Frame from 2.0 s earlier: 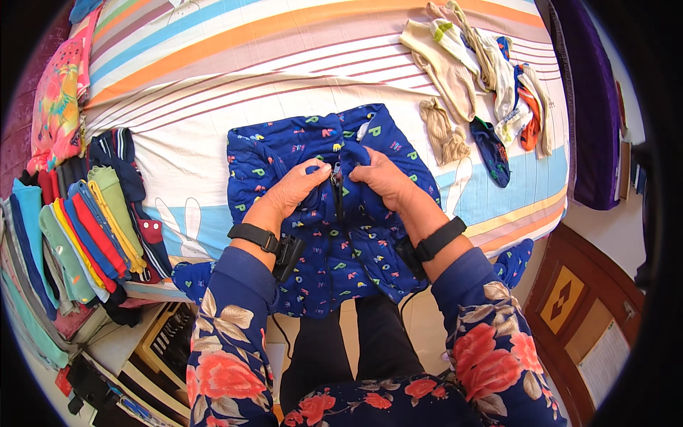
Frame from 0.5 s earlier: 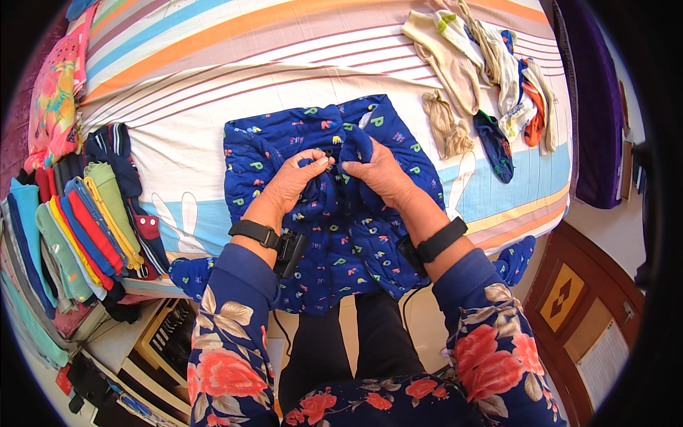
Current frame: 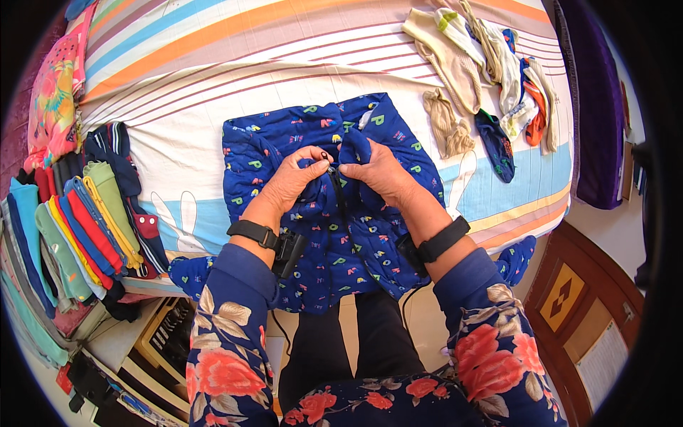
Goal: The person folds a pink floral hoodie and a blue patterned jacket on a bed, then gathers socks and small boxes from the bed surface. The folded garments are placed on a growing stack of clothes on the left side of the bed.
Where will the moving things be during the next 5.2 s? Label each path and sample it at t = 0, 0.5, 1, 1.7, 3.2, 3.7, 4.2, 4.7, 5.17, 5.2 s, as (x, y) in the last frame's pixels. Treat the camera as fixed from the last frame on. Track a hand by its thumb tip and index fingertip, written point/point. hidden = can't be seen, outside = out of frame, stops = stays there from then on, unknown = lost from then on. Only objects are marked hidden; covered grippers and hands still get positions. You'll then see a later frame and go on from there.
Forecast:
left hand: (329, 163)/(327, 160) (334, 169)/(333, 166) (336, 172)/(334, 169) (339, 176)/(338, 166) (341, 176)/(341, 167) (336, 169)/(335, 161) (340, 170)/(337, 171) (326, 161)/(322, 170) (325, 167)/(318, 173) (325, 167)/(318, 173)
right hand: (339, 170)/(339, 145) (343, 174)/(345, 144) (346, 175)/(352, 143) (347, 167)/(357, 145) (354, 163)/(364, 146) (354, 166)/(361, 147) (343, 159)/(346, 138) (340, 156)/(351, 158) (321, 186)/(330, 195) (322, 185)/(331, 196)

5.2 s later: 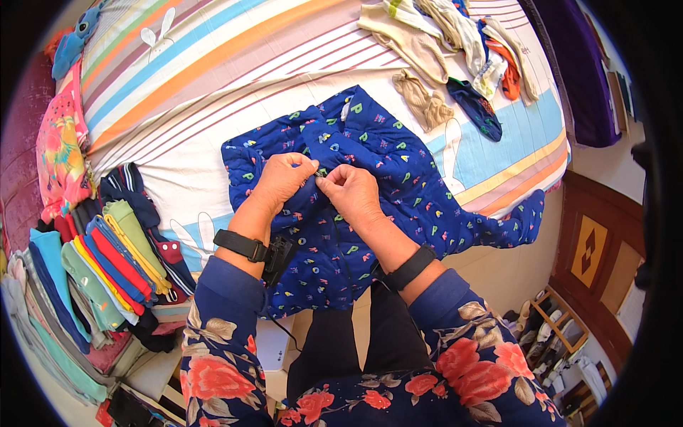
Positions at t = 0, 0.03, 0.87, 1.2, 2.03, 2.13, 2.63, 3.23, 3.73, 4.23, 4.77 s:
blue patterned jacket: (336, 209) (336, 210) (336, 204) (344, 207) (353, 223) (353, 224) (336, 211) (343, 208) (359, 263) (183, 254) (259, 205)
left hand: (318, 164)/(314, 171) (318, 164)/(313, 171) (304, 146)/(296, 148) (290, 123)/(282, 124) (243, 88)/(234, 86) (241, 88)/(232, 86) (251, 213)/(223, 201) (268, 312)/(285, 304) (231, 353)/(228, 339) (49, 291)/(45, 274) (156, 331)/(143, 314)
right hand: (318, 181)/(329, 188) (318, 180)/(329, 188) (336, 206)/(341, 215) (363, 255)/(369, 263) (381, 304)/(385, 311) (381, 303)/(386, 310) (500, 233)/(498, 237) (482, 258)/(487, 243) (534, 259)/(532, 240) unknown

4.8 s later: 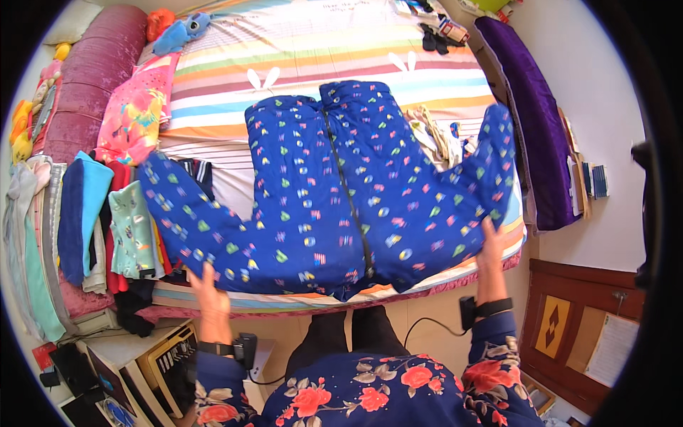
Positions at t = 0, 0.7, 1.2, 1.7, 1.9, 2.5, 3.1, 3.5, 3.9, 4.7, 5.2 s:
blue patterned jacket: (341, 192) (333, 213) (338, 214) (334, 216) (341, 214) (335, 219) (336, 215) (335, 221) (337, 226) (336, 220) (337, 214)
left hand: (207, 265)/(192, 254) (252, 280)/(231, 285) (367, 299)/(368, 273) (364, 297)/(366, 274) (353, 295)/(354, 280) (354, 268)/(340, 264) (307, 279)/(303, 278) (308, 278)/(302, 280) (308, 277)/(307, 281) (214, 239)/(214, 238) (361, 302)/(364, 277)
right hand: (485, 218)/(488, 208) (455, 234)/(457, 240) (481, 204)/(471, 202) (505, 223)/(501, 220) (486, 217)/(490, 206) (395, 262)/(388, 251) (382, 270)/(380, 251) (382, 262)/(382, 244) (327, 272)/(320, 255) (316, 287)/(311, 267) (404, 229)/(386, 226)

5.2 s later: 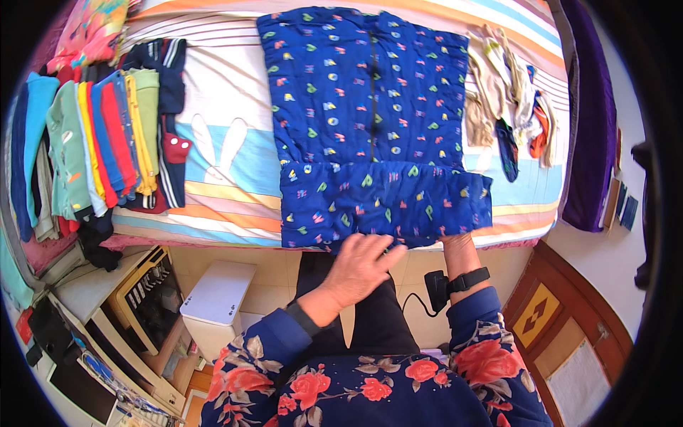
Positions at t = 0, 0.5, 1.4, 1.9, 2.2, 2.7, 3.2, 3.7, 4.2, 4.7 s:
blue patterned jacket: (374, 133) (369, 141) (369, 134) (369, 134) (363, 130) (368, 204) (368, 138) (373, 128) (380, 120) (375, 127)
left hand: (384, 274)/(400, 244) (293, 230)/(295, 201) (339, 222)/(333, 189) (282, 217)/(254, 207) (279, 229)/(275, 222) (260, 295)/(254, 278) (231, 103)/(233, 116) (343, 99)/(317, 58) (339, 124)/(323, 101) (319, 88)/(304, 73)
right hand: (464, 182)/(438, 168) (458, 177)/(454, 178) (377, 233)/(388, 201) (441, 210)/(461, 193) (439, 215)/(440, 209) (455, 270)/(447, 260) (482, 126)/(468, 132) (423, 105)/(442, 65) (421, 132)/(435, 110) (408, 100)/(420, 94)

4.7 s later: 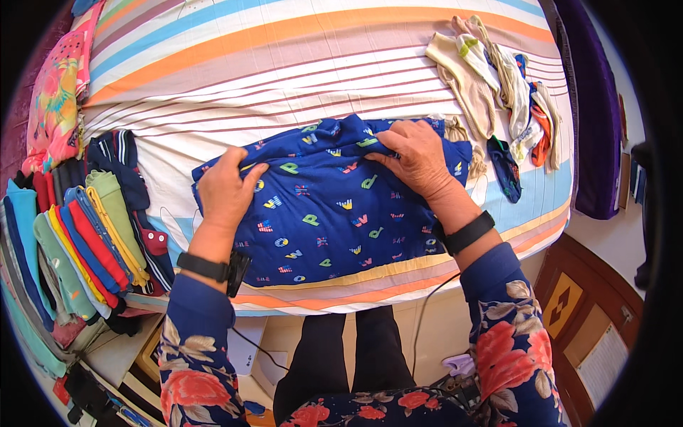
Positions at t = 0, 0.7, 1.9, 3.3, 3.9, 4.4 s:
blue patterned jacket: (333, 203) (333, 192) (334, 196) (353, 215) (335, 215) (317, 226)
left hand: (264, 167)/(244, 154) (278, 195)/(254, 166) (194, 210)/(215, 201) (278, 184)/(317, 188) (302, 255)/(308, 241) (312, 270)/(313, 253)
right hand: (370, 156)/(382, 144) (368, 190)/(373, 147) (453, 160)/(448, 147) (403, 299)/(392, 298) (313, 233)/(321, 202) (258, 222)/(262, 211)

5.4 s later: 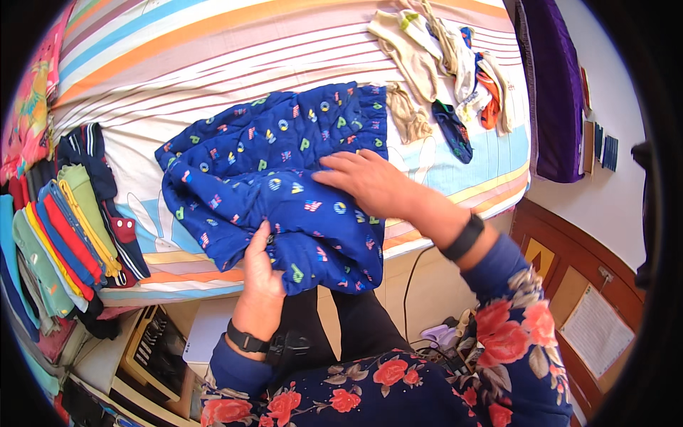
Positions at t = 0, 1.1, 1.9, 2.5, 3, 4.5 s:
blue patterned jacket: (286, 192) (305, 169) (289, 158) (274, 162) (280, 165) (283, 162)
left hand: (268, 219)/(290, 213) (219, 166)/(219, 165) (189, 144)/(174, 139) (168, 171)/(164, 169) (175, 145)/(142, 143) (201, 204)/(176, 206)
right hand: (349, 192)/(316, 177) (388, 201)/(390, 183) (364, 106)/(365, 108) (368, 164)/(370, 156) (358, 155)/(375, 144) (390, 165)/(393, 172)

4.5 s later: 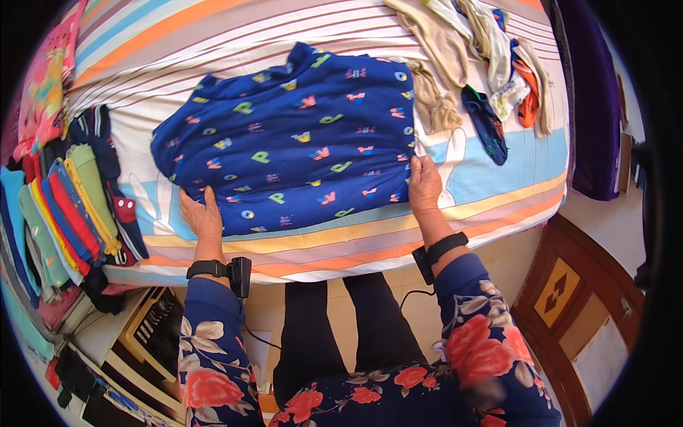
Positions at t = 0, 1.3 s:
left hand: (206, 187)/(181, 188) (202, 180)/(211, 181)
right hand: (414, 159)/(417, 167) (409, 133)/(403, 128)

